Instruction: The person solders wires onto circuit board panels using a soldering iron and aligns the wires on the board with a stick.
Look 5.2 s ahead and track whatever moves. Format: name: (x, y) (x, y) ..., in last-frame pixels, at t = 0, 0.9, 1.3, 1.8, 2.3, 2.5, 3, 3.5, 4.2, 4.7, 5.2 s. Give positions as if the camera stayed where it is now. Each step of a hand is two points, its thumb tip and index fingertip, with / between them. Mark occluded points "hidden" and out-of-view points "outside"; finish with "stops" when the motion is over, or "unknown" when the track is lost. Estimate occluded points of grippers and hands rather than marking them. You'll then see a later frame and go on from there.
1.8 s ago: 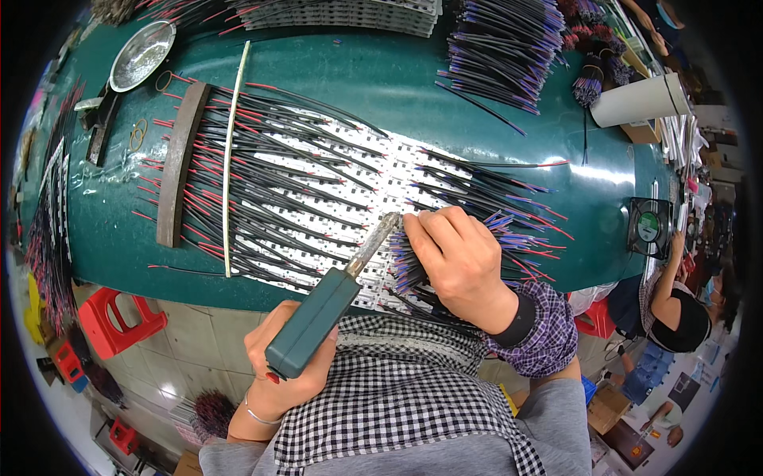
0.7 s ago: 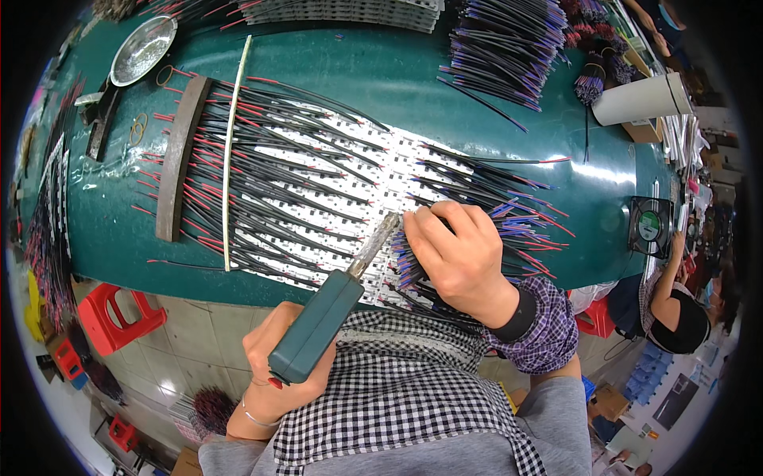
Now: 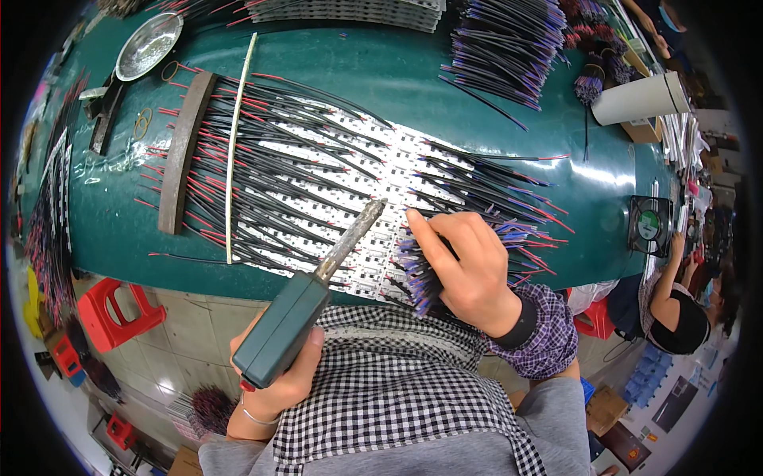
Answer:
green soldering gun: (297, 312) (325, 318) (310, 321) (323, 321) (293, 327) (290, 326) (305, 323) (312, 324) (312, 331) (312, 336) (319, 329)
handful of black wires with purple tips: (424, 274) (411, 272) (410, 270) (409, 272) (410, 274) (426, 291) (412, 282) stops
left hand: (316, 332)/(304, 308) (324, 337)/(323, 325) (319, 344)/(315, 331) (323, 343)/(322, 332) (313, 346)/(302, 327) (313, 344)/(302, 325) (315, 348)/(307, 327) (322, 349)/(316, 332) stops
right hand: (430, 255)/(417, 219) (418, 251)/(413, 224) (418, 250)/(413, 227) (416, 254)/(412, 228) (418, 255)/(414, 230) (430, 267)/(417, 230) (424, 266)/(408, 236) (426, 270)/(408, 240) (413, 264)/(411, 247) stops

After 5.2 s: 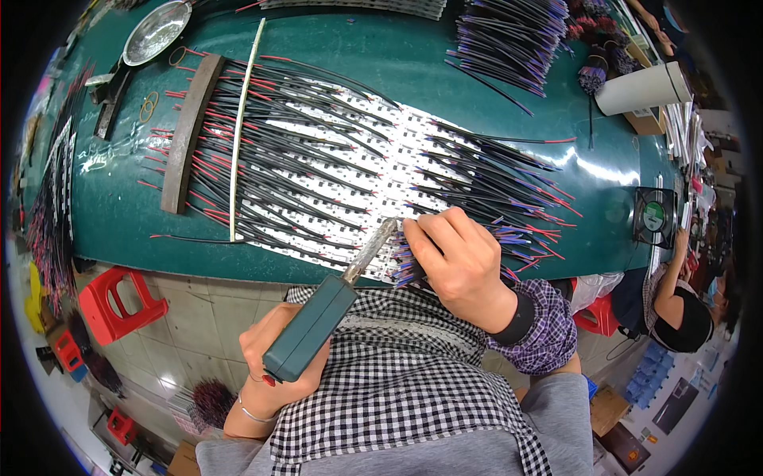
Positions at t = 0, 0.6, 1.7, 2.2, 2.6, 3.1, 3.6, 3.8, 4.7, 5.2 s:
green soldering gun: (321, 314) (316, 312) (320, 315) (318, 320) (294, 320) (304, 322) (316, 322) (317, 324) (320, 328) (271, 335)
handful of black wires with purple tips: (411, 264) (412, 263) (411, 264) (409, 268) (420, 277) (413, 280) stops
left hand: (322, 333)/(320, 322) (320, 333)/(318, 321) (321, 336)/(320, 324) (317, 340)/(315, 330) (312, 340)/(302, 317) (314, 343)/(307, 324) (319, 341)/(318, 331) (319, 341)/(316, 332) (319, 347)/(313, 337) (298, 349)/(286, 333)
right hand: (419, 248)/(415, 226) (420, 247)/(415, 226) (423, 248)/(413, 224) (418, 255)/(411, 228) (423, 260)/(417, 232) (419, 263)/(411, 234) stops

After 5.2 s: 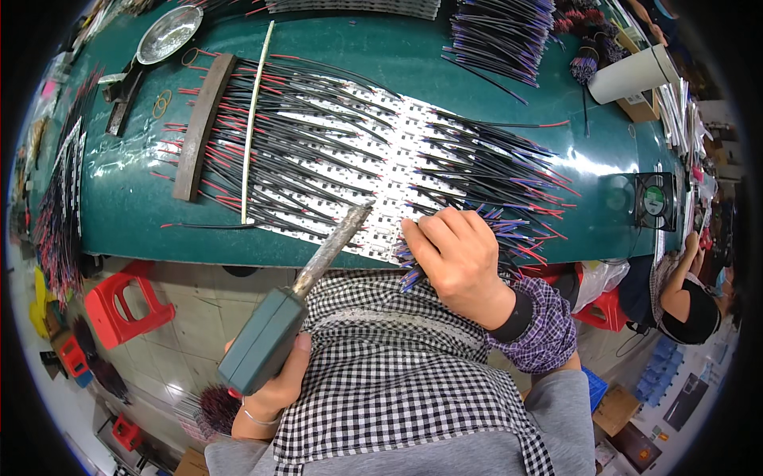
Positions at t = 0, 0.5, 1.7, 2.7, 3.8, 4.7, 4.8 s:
green soldering gun: (277, 324) (321, 306) (298, 313) (319, 319) (313, 321) (289, 328) (292, 328)
handful of black wires with purple tips: (414, 267) (421, 258) (423, 274) (410, 276) (412, 275) (416, 281) (423, 288)
left hand: (303, 339)/(292, 322) (321, 330)/(321, 320) (317, 331)/(306, 309) (321, 339)/(319, 328) (317, 342)/(315, 329) (307, 346)/(297, 328) (310, 345)/(301, 328)
right hand: (420, 251)/(410, 223) (425, 243)/(414, 224) (430, 253)/(410, 213) (416, 260)/(411, 240) (421, 262)/(407, 239) (420, 265)/(412, 242) (422, 269)/(410, 243)

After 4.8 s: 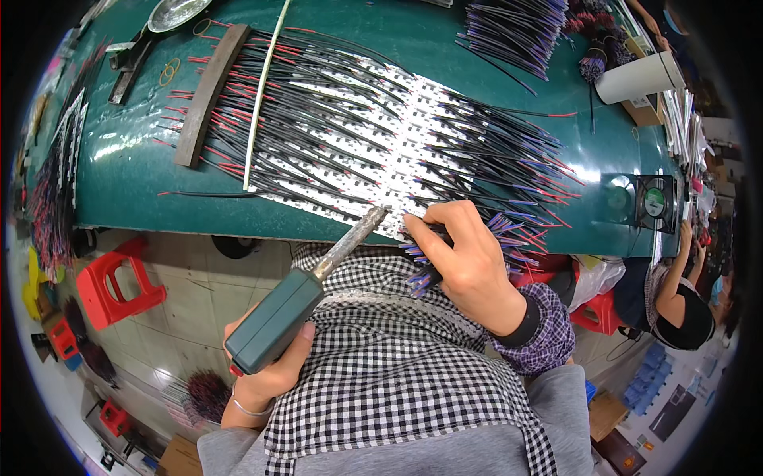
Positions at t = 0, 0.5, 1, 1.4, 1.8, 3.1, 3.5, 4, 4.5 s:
green soldering gun: (288, 306) (307, 311) (313, 311) (303, 316) (308, 315) (136, 202) (141, 134) (141, 122) (141, 122)
thin white stick: (260, 93) (260, 93) (260, 93) (260, 93) (260, 93) (260, 93) (260, 93) (260, 93) (303, 208)
handful of black wires with purple tips: (427, 269) (413, 268) (410, 270) (410, 270) (411, 274) (494, 285) (454, 163) (445, 139) (443, 137)
left hand: (306, 326)/(297, 307) (311, 333)/(307, 315) (313, 331)/(310, 322) (307, 336)/(304, 325) (310, 334)/(306, 320) (156, 224)/(162, 206) (143, 142)/(150, 152) (238, 138)/(220, 118) (239, 301)/(244, 294)
right hand: (426, 249)/(417, 222) (420, 257)/(406, 229) (418, 257)/(406, 230) (419, 257)/(406, 231) (419, 258)/(405, 234) (482, 257)/(469, 212) (475, 155)/(470, 110) (457, 141)/(447, 105) (459, 139)/(448, 106)

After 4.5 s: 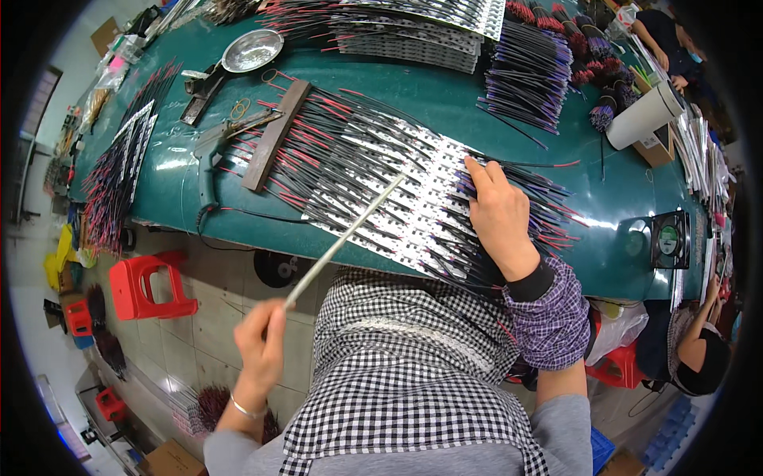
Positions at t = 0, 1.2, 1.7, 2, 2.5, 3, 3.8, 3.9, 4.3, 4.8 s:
thin white stick: (346, 236) (344, 275) (354, 262) (364, 241) (386, 175) (474, 197) (411, 239) (314, 213) (345, 112) (336, 120)
handful of black wires with purple tips: (466, 187) (466, 184) (463, 184) (465, 185) (459, 186) (599, 205) (461, 129) (463, 132) (433, 133) (435, 109)
left hand: (278, 307)/(283, 304) (288, 344)/(297, 350) (313, 327)/(324, 326) (324, 302)/(334, 287) (350, 234)/(352, 220) (404, 283)/(427, 242) (302, 283)/(340, 255) (271, 248)/(295, 215) (309, 197)/(317, 160) (310, 203)/(316, 169)
right hand: (480, 189)/(470, 159) (473, 191)/(467, 157) (475, 184)/(467, 158) (475, 185)/(468, 160) (472, 188)/(466, 161) (589, 200)/(592, 189) (471, 136)/(472, 128) (471, 140)/(472, 132) (447, 144)/(452, 136) (449, 123)/(457, 96)

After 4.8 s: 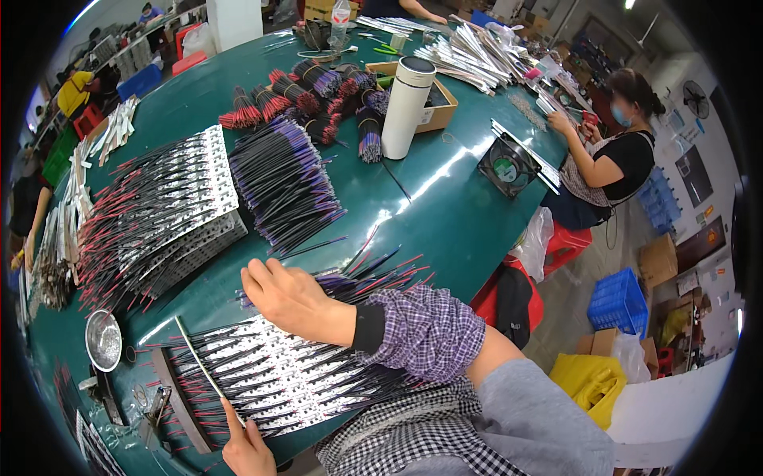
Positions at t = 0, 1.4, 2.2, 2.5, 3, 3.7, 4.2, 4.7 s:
thin white stick: (203, 368) (183, 363) (169, 340) (170, 338) (171, 336) (174, 332) stops
left hand: (246, 423)/(225, 400) (153, 438)/(150, 437) (137, 426)/(134, 413) (135, 415)/(132, 398) (140, 418)/(133, 397) (168, 442)/(160, 425) (178, 439)/(169, 421) (192, 433)/(186, 411)
right hand: (266, 296)/(252, 273) (273, 319)/(269, 304) (265, 321)/(264, 309) (260, 323)/(260, 312) (254, 326)/(253, 315) (268, 320)/(267, 314) (272, 320)/(272, 316) (274, 321)/(276, 318)

